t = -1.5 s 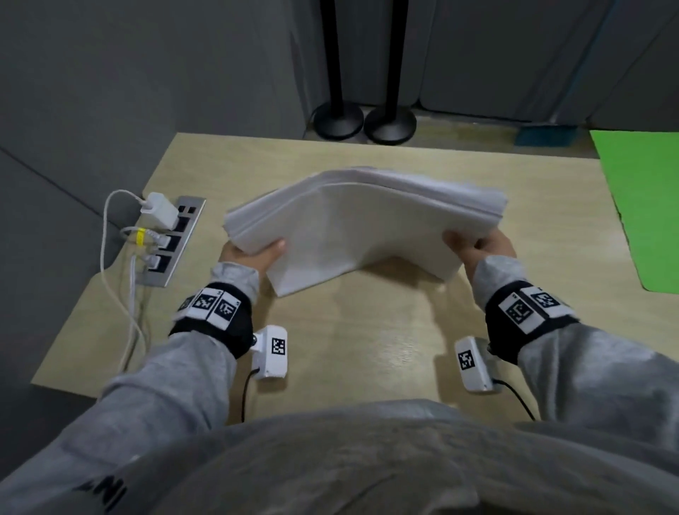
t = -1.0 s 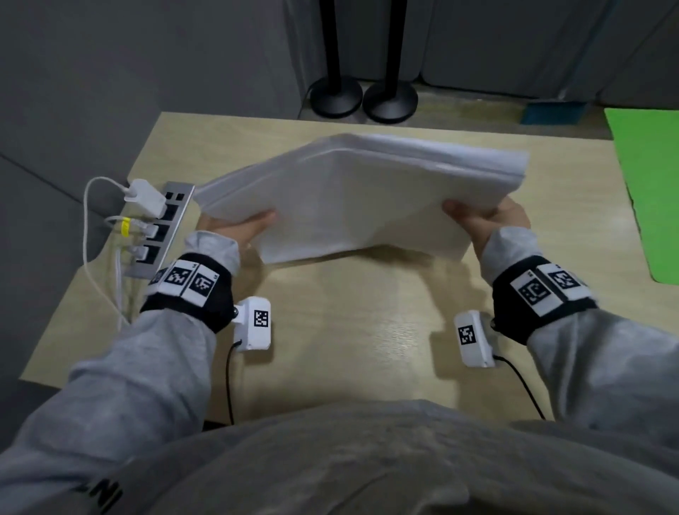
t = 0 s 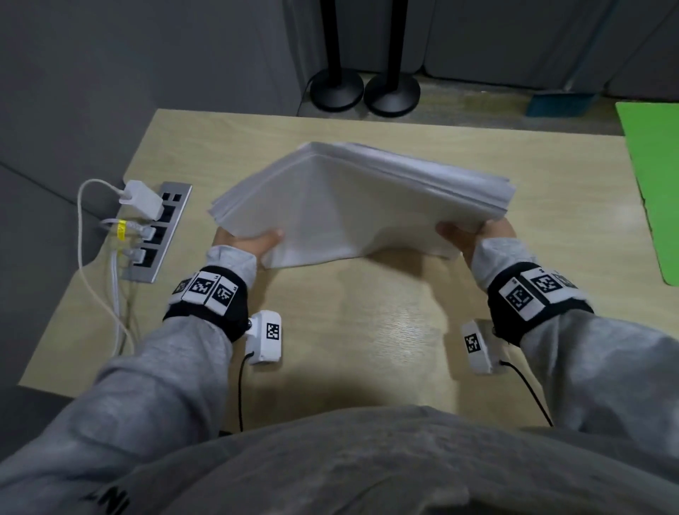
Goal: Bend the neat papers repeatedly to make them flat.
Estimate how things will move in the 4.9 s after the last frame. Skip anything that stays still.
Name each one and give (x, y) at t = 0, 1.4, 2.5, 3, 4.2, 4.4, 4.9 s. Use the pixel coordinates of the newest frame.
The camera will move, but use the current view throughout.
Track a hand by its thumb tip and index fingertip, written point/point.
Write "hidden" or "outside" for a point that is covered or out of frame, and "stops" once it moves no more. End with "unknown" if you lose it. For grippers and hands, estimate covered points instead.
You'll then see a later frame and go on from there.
stack of white papers: (361, 204) (363, 207) (377, 180) (375, 153) (382, 163) (359, 203) (345, 205)
left hand: (286, 220)/(243, 222) (280, 221)/(247, 223) (308, 152)/(267, 114) (295, 153)/(277, 112) (308, 170)/(304, 181) (288, 168)/(313, 165) (239, 187)/(154, 149)
right hand: (440, 217)/(456, 213) (444, 215)/(476, 199) (462, 128)/(478, 106) (461, 112)/(469, 78) (452, 132)/(510, 88) (444, 145)/(500, 42) (446, 181)/(453, 159)

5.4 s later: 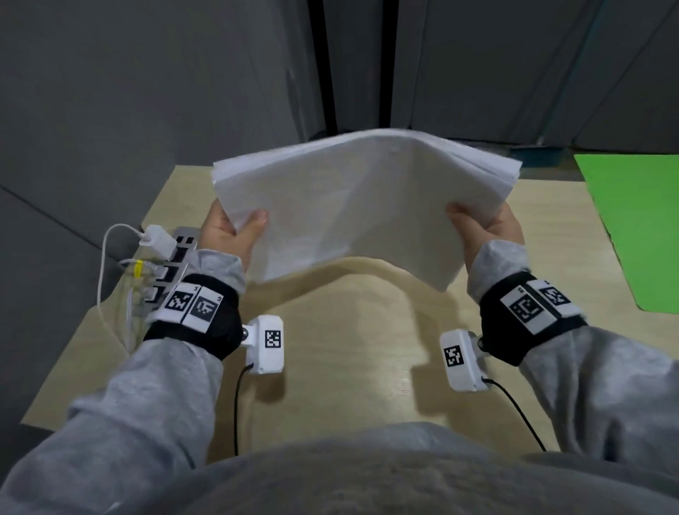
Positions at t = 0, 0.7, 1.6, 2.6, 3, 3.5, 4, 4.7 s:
stack of white papers: (361, 200) (359, 215) (362, 240) (359, 231) (356, 238) (348, 219) (352, 208) (359, 196)
left hand: (265, 218)/(257, 199) (270, 231)/(243, 229) (278, 244)/(252, 237) (275, 231)/(253, 221) (278, 248)/(242, 257) (279, 216)/(246, 155) (313, 183)/(323, 169) (296, 201)/(279, 177)
right hand: (450, 208)/(460, 193) (436, 231)/(441, 219) (439, 240)/(446, 229) (436, 224)/(447, 209) (428, 238)/(446, 230) (430, 186)/(435, 174) (420, 173)/(436, 154) (424, 182)/(431, 162)

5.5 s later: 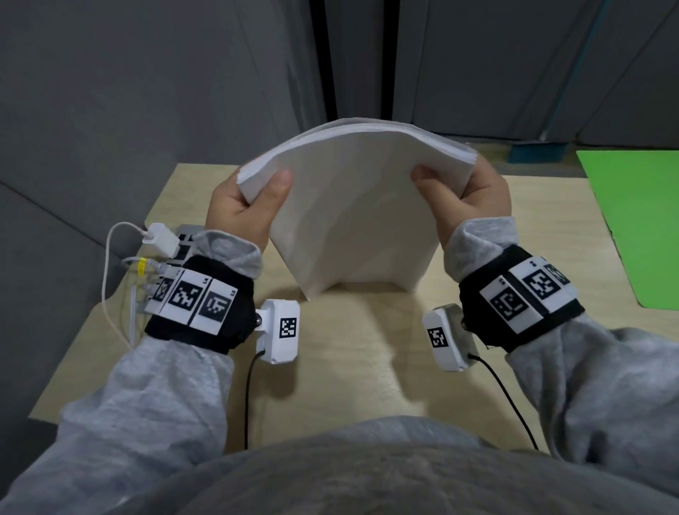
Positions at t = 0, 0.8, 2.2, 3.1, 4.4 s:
stack of white papers: (355, 204) (353, 188) (354, 182) (356, 247) (355, 225)
left hand: (292, 168)/(291, 158) (296, 155)/(297, 163) (302, 192)/(287, 208) (280, 222)/(298, 228) (268, 239)/(260, 231)
right hand: (414, 168)/(424, 144) (403, 162)/(399, 169) (405, 209)/(404, 200) (406, 203)/(394, 175) (436, 235)/(439, 217)

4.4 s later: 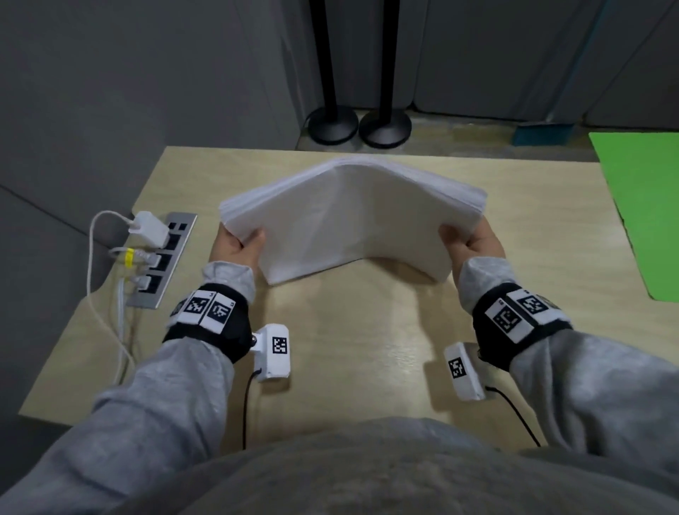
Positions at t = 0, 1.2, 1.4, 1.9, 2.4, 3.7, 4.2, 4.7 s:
stack of white papers: (354, 214) (355, 220) (353, 213) (351, 195) (355, 196) (339, 198) (340, 193) (349, 180)
left hand: (261, 229)/(253, 220) (273, 229)/(238, 209) (283, 214)/(234, 143) (307, 166)/(311, 152) (275, 183)/(268, 147) (274, 165)/(271, 161) (293, 166)/(280, 163) (298, 169)/(288, 176)
right hand: (442, 225)/(445, 205) (434, 220)/(449, 222) (437, 193)/(441, 188) (417, 169)/(426, 164) (415, 162)/(436, 148) (389, 163)/(404, 138) (389, 157)/(398, 138) (401, 162)/(407, 162)

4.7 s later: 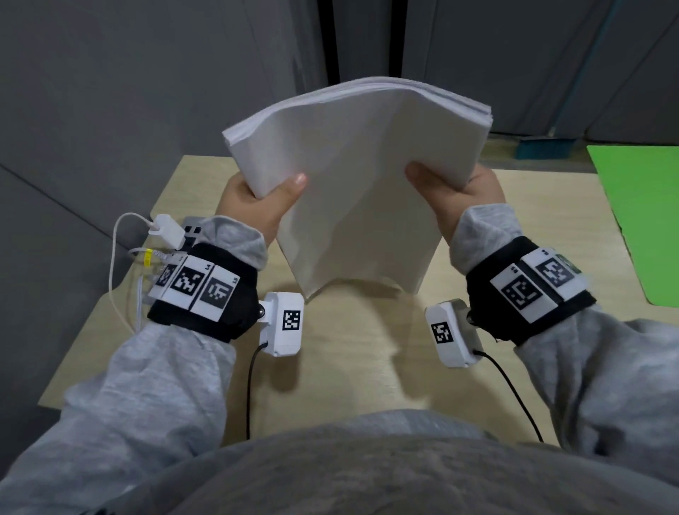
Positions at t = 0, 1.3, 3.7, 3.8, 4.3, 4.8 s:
stack of white papers: (359, 183) (334, 219) (360, 225) (358, 221) (360, 236) (375, 194)
left hand: (314, 173)/(303, 179) (252, 154)/(255, 156) (274, 229)/(250, 233) (272, 219)/(261, 217) (319, 185)/(337, 180) (303, 149)/(284, 135)
right hand: (406, 167)/(412, 167) (424, 219)/(422, 217) (430, 226)/(453, 202) (439, 215)/(481, 188) (385, 193)/(360, 172) (435, 168)/(436, 172)

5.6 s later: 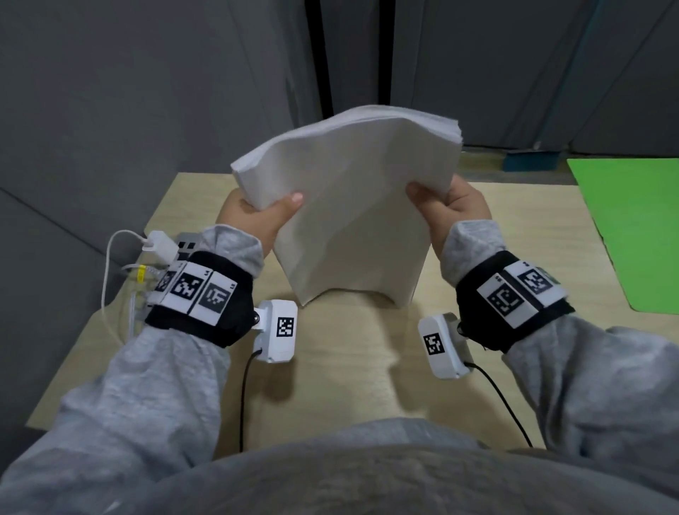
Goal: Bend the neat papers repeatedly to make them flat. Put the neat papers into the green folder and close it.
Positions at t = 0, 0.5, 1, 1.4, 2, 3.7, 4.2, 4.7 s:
stack of white papers: (352, 204) (348, 198) (351, 211) (347, 207) (401, 228) (333, 244) (349, 242) (386, 269)
green folder: (637, 231) (637, 231) (637, 231) (637, 231) (637, 231) (443, 274) (461, 250) (461, 250)
left hand: (304, 187)/(290, 190) (303, 200)/(289, 199) (309, 240)/(286, 271) (313, 228)/(299, 247) (378, 238)/(352, 251) (303, 254)/(292, 256) (315, 256)/(314, 242) (350, 262)/(326, 249)
right hand: (405, 186)/(405, 175) (395, 195)/(401, 188) (390, 235)/(396, 226) (412, 276)/(418, 282) (523, 264)/(540, 256) (415, 267)/(416, 276) (439, 228)/(410, 267) (432, 280)/(433, 267)

